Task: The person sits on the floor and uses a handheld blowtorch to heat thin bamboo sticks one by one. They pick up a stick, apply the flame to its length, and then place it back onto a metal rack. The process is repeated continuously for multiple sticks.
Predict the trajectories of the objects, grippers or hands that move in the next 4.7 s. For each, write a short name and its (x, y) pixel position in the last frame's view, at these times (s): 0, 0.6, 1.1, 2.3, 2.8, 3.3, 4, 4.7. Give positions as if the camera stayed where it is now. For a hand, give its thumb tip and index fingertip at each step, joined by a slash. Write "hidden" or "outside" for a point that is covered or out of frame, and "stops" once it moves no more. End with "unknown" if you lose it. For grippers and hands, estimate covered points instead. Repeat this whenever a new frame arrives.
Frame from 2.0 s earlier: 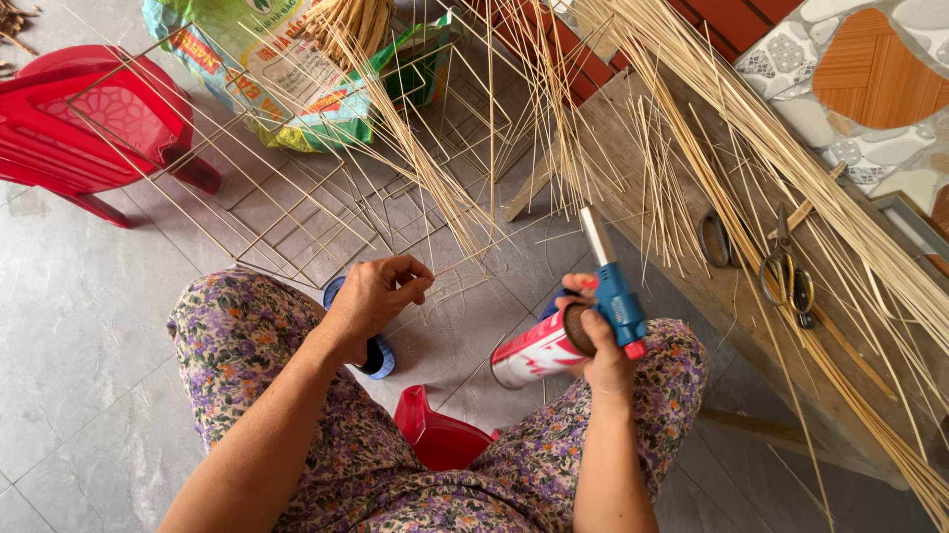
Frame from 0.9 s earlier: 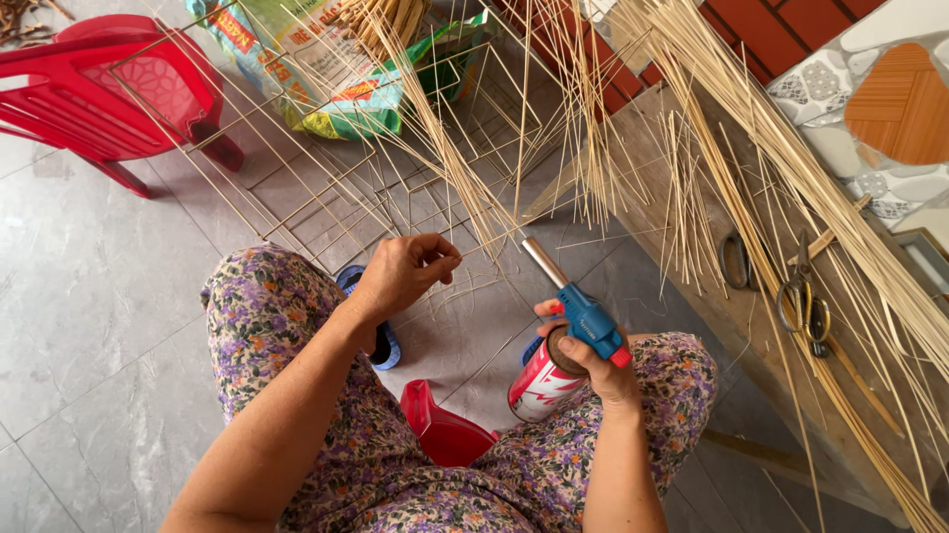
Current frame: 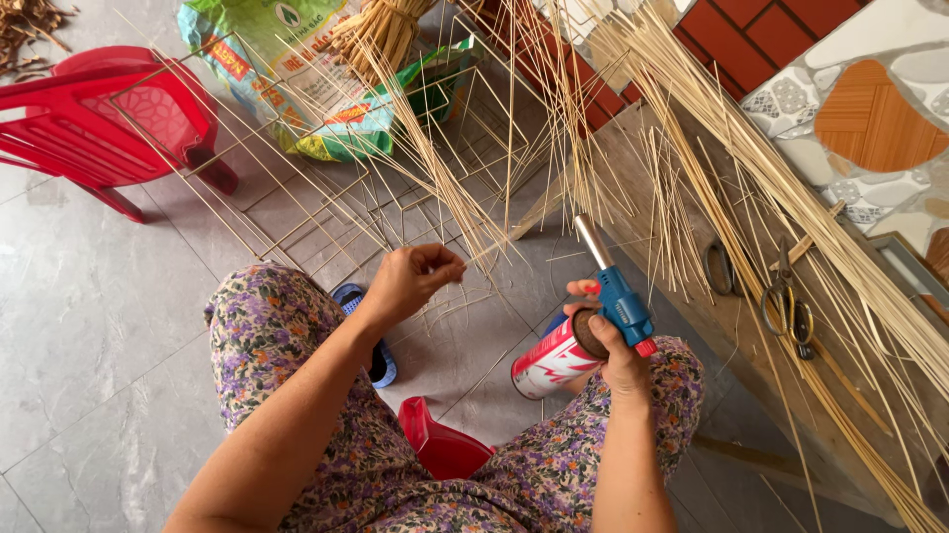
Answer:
blue blowtorch on red and white gas canister: (587, 332) (550, 313) (556, 302) (566, 302) (568, 301) (561, 304) (540, 323) (543, 316)
thin bamboo stick: (526, 222) (465, 196) (468, 213) (463, 196) (466, 198) (460, 203) (438, 197) (288, 140)
left hand: (460, 266)/(460, 270) (510, 244)/(508, 244) (498, 249)/(504, 247) (429, 201)/(433, 204) (431, 206)/(434, 203) (424, 204)/(428, 205) (404, 194)/(408, 198) (264, 134)/(269, 137)
right hand: (595, 319)/(589, 283) (561, 306)/(542, 270) (575, 291)/(552, 254) (574, 287)/(575, 252) (580, 285)/(579, 251) (569, 288)/(568, 255) (540, 317)/(531, 277) (549, 302)/(545, 268)

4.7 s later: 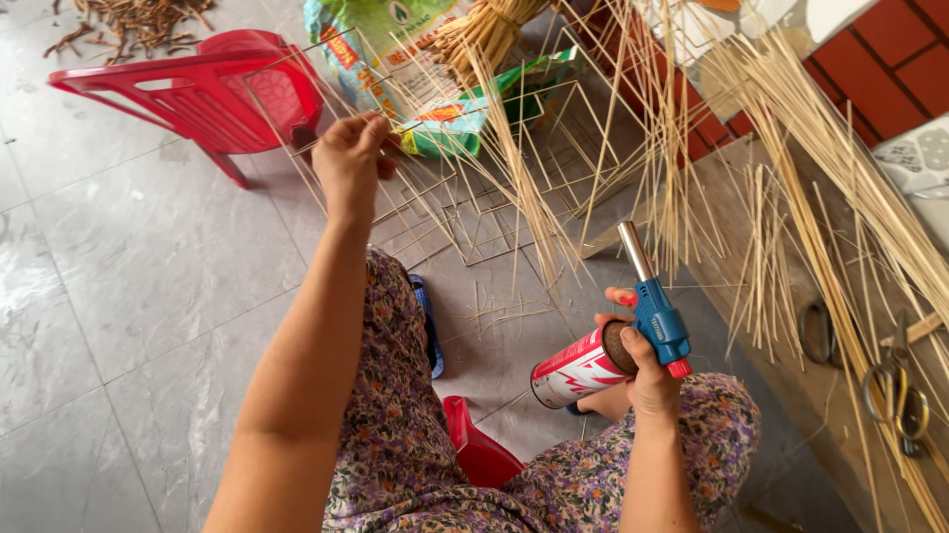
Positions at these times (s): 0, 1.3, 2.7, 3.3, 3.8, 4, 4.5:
blue blowtorch on red and white gas canister: (617, 343) (597, 341) (604, 346) (637, 340) (670, 332) (697, 333) (687, 334)
thin bamboo stick: hidden hidden (598, 211) (608, 243) (616, 268) (624, 282) (621, 271)
left hand: (380, 118)/(383, 122) (365, 125)/(353, 143) (534, 251)/(532, 253) (515, 277)/(517, 270) (512, 281)/(514, 275) stops
right hand: (627, 330)/(626, 294) (601, 329)/(598, 294) (605, 335)/(601, 300) (646, 324)/(647, 291) (689, 318)/(691, 288) (719, 317)/(720, 287) (703, 320)/(700, 287)

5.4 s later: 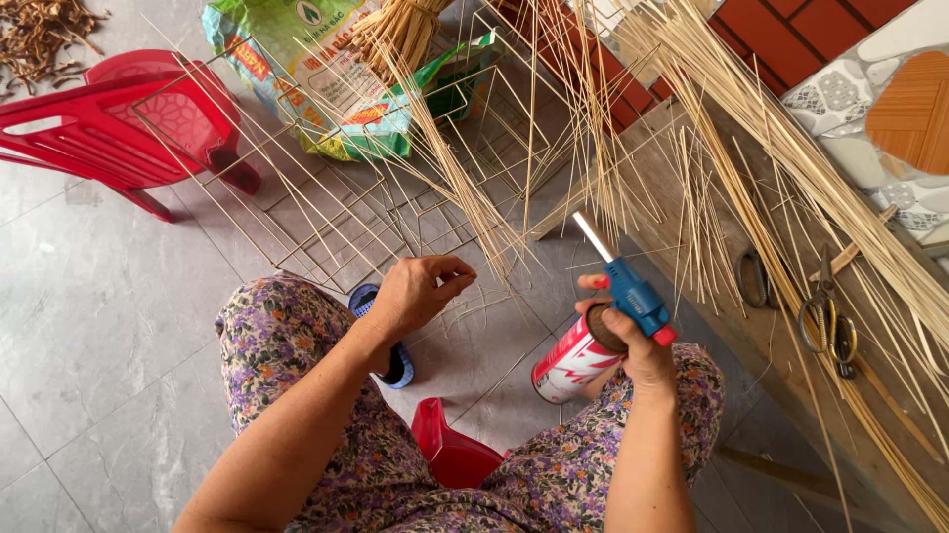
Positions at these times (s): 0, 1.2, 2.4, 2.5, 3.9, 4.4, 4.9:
blue blowtorch on red and white gas canister: (602, 326) (556, 324) (549, 318) (559, 314) (555, 315) (558, 314) (564, 310)
thin bamboo stick: (552, 237) (487, 240) (440, 206) (441, 204) (408, 203) (406, 201) (401, 198)
left hand: (469, 281)/(469, 273) (530, 264)/(533, 261) (459, 208)/(460, 205) (457, 208)/(458, 205) (420, 200)/(426, 202) (415, 200)/(422, 201) (410, 198)/(415, 200)
right hand: (609, 313)/(599, 279) (569, 315)/(558, 281) (551, 305)/(546, 270) (563, 299)/(560, 266) (561, 301)/(554, 267) (565, 300)/(559, 267) (574, 296)/(569, 264)

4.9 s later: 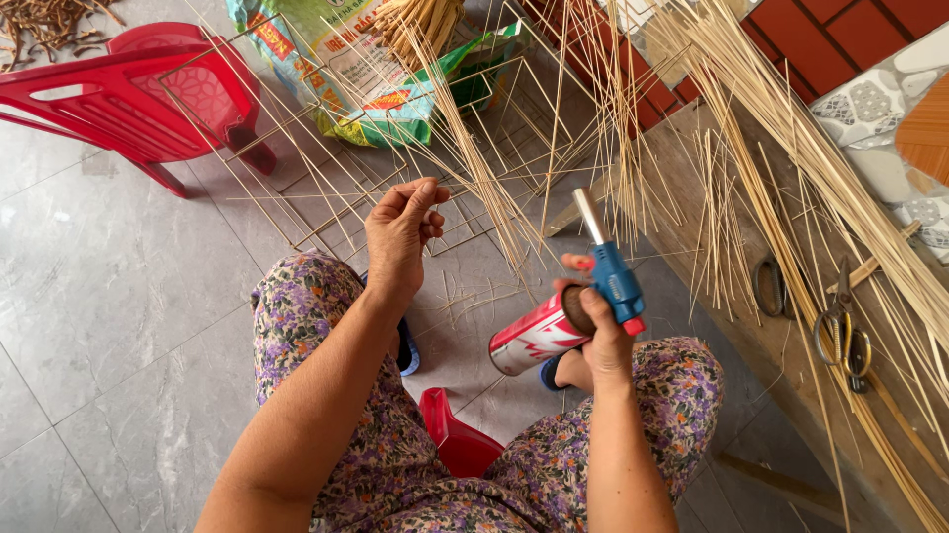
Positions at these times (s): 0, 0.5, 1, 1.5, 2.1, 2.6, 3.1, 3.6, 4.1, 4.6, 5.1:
blue blowtorch on red and white gas canister: (577, 306) (576, 308) (579, 310) (578, 310) (578, 310) (575, 309) (577, 317) (549, 361) (585, 339) (570, 344) (575, 344)
thin bamboo stick: (418, 187) (417, 181) (243, 146) hidden hidden hidden hidden hidden hidden hidden hidden
thin bamboo stick: hidden hidden hidden hidden hidden (451, 158) (469, 172) (486, 180) (504, 204) (503, 206) (514, 202)
left hand: (428, 187)/(432, 189) (412, 176)/(417, 179) (256, 131)/(256, 129) (280, 133)/(259, 129) (496, 209)/(480, 234) (481, 207)/(484, 220) (459, 234)/(460, 238) (399, 275)/(403, 271) (379, 299)/(387, 290) (366, 308)/(372, 300) (369, 306)/(376, 299)
right hand: (588, 293)/(583, 260) (586, 291)/(582, 260) (591, 292)/(590, 259) (588, 294)/(584, 261) (585, 293)/(580, 262) (583, 292)/(578, 263) (583, 299)/(577, 268) (546, 355)/(533, 310) (598, 324)/(584, 277) (573, 330)/(561, 289) (581, 336)/(567, 290)

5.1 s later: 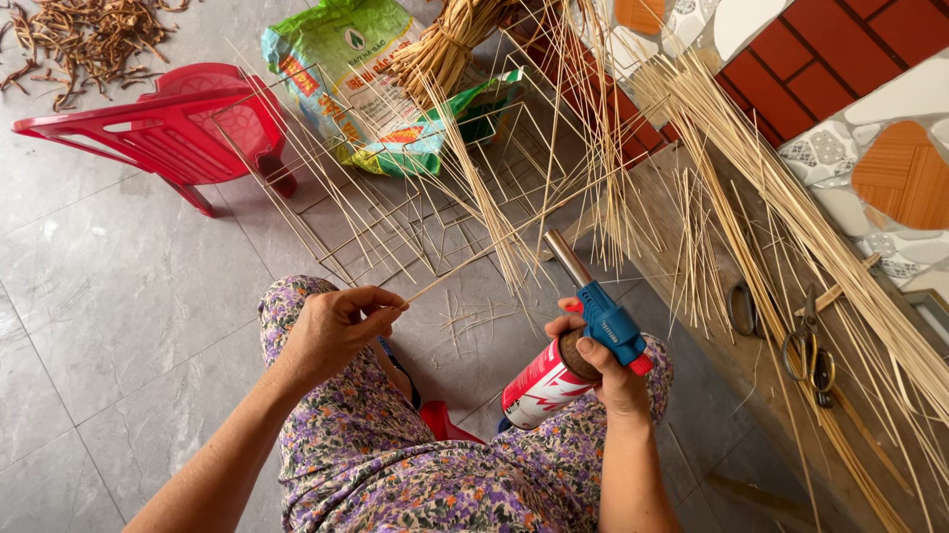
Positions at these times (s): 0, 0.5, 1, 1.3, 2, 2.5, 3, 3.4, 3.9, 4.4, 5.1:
blue blowtorch on red and white gas canister: (577, 352) (584, 353) (625, 333) (618, 336) (614, 338) (576, 362) (608, 338) (572, 361) (602, 341) (642, 316) (586, 337)
thin bamboo stick: (526, 224) (540, 223) (541, 231) (543, 235) (539, 240) (548, 224) (553, 225) (553, 218) (552, 227) (555, 235) (502, 219)
left hand: (394, 310)/(400, 305) (394, 313)/(401, 306) (395, 316)/(400, 311) (396, 316)/(402, 311) (397, 316)/(403, 311) (417, 301)/(422, 297) (430, 297)/(435, 294) (431, 293)/(437, 291) (430, 294)/(438, 296) (432, 302)/(438, 305) (457, 282)/(464, 284)
right hand: (582, 344)/(570, 304) (589, 345)/(577, 305) (641, 316)/(627, 282) (636, 318)/(624, 286) (624, 325)/(614, 292) (579, 349)/(566, 312) (619, 322)/(611, 289) (574, 350)/(558, 317) (607, 326)/(595, 293) (657, 294)/(646, 267) (601, 316)/(589, 292)

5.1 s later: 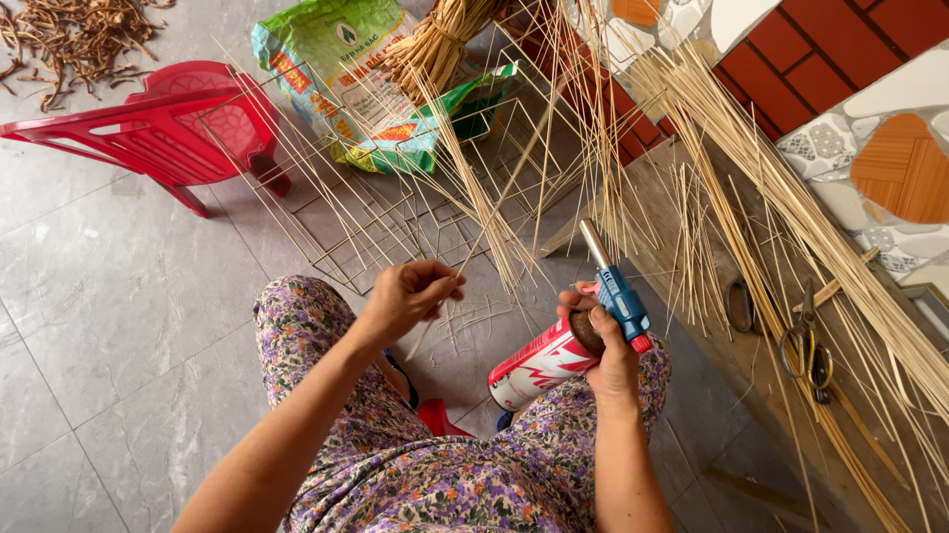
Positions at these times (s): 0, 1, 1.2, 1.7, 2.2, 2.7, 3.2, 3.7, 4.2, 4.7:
blue blowtorch on red and white gas canister: (583, 332) (548, 320) (557, 320) (588, 319) (537, 357) (556, 351) (566, 343) (586, 328) (543, 354) (573, 336)
thin bamboo stick: (497, 215) (499, 285) (491, 252) (502, 229) (507, 222) (515, 224) (513, 230) (516, 228) (510, 231) (461, 188)
left hand: (452, 279)/(460, 281) (509, 301)/(504, 293) (485, 282)/(492, 251) (427, 268)/(428, 270) (435, 269)/(442, 262) (432, 273)/(439, 266) (422, 275)/(431, 271) (427, 281)/(436, 283) (427, 285)/(438, 290) (403, 259)/(418, 260)
right hand: (597, 311)/(585, 286) (552, 299)/(548, 277) (559, 296)/(556, 274) (600, 296)/(601, 269) (533, 346)/(526, 312) (556, 337)/(549, 300) (568, 329)/(560, 294) (592, 308)/(585, 276) (542, 341)/(532, 307) (580, 315)/(574, 287)

